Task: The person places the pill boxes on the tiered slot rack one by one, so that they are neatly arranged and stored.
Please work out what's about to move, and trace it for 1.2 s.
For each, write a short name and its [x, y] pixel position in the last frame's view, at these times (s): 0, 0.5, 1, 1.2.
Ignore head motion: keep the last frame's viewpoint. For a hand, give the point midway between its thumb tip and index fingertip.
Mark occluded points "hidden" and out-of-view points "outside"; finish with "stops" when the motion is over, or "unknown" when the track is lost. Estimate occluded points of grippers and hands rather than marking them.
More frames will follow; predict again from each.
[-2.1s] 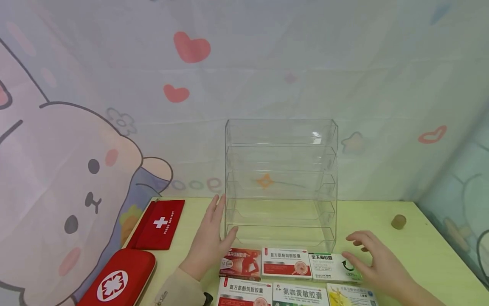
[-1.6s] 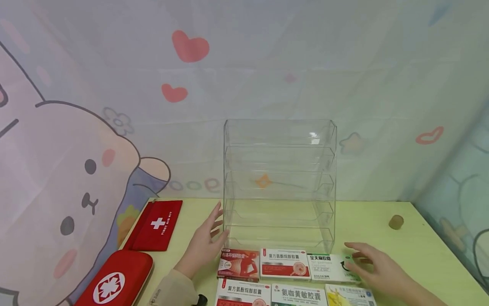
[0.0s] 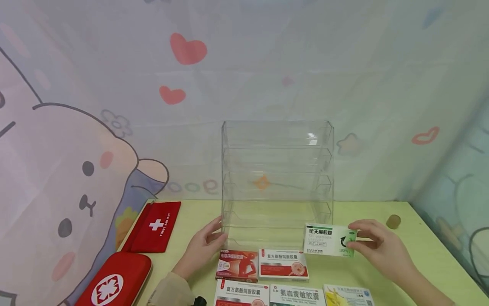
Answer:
white and green pill box with ring logo: [330, 241] [312, 207] [290, 173] [284, 162]
right hand: [340, 232] [326, 203] [304, 172] [299, 162]

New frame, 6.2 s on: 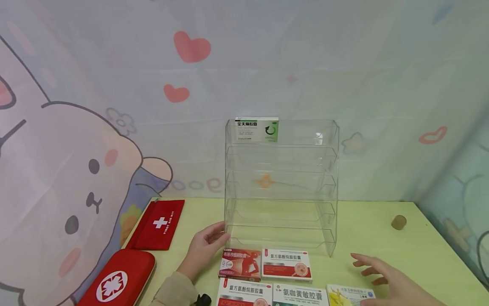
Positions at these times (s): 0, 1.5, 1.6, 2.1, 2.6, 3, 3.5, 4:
white and yellow pill box: [351, 297] [353, 297] [354, 297] [354, 279] [342, 235] [337, 206] [330, 165] [317, 137]
right hand: [348, 266] [353, 286] [355, 285] [355, 265] [345, 228] [340, 201] [335, 164] [322, 135]

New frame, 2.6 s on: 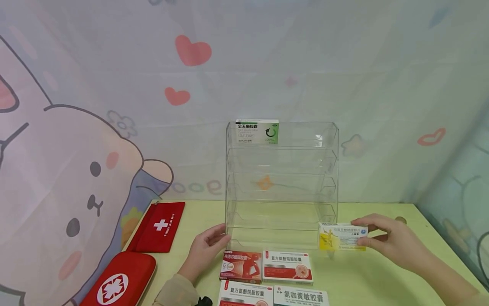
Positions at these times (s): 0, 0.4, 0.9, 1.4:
white and yellow pill box: [343, 236] [338, 208] [330, 167] [317, 139]
right hand: [345, 229] [340, 203] [335, 166] [322, 137]

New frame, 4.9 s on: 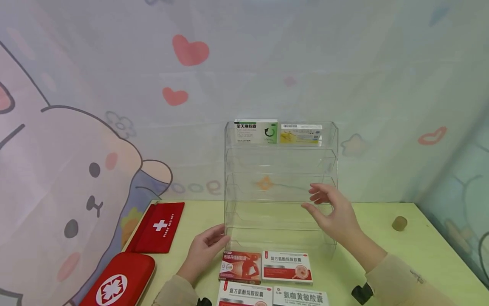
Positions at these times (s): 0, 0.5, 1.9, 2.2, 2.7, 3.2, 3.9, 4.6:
white and red pill box: [287, 266] [287, 266] [289, 269] [290, 270] [290, 271] [290, 268] [284, 226] [273, 162]
right hand: [302, 195] [291, 230] [291, 263] [291, 263] [293, 263] [295, 255] [296, 221] [286, 165]

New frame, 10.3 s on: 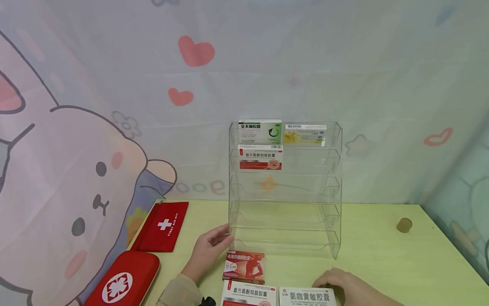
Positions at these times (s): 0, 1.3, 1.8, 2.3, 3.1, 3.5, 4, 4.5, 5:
white pill box with green leaf picture: [307, 297] [312, 204] [321, 159] [321, 142] [313, 154] [309, 157] stops
right hand: [311, 293] [320, 203] [331, 162] [329, 142] [318, 149] [315, 151] [314, 153] [309, 166] [293, 198]

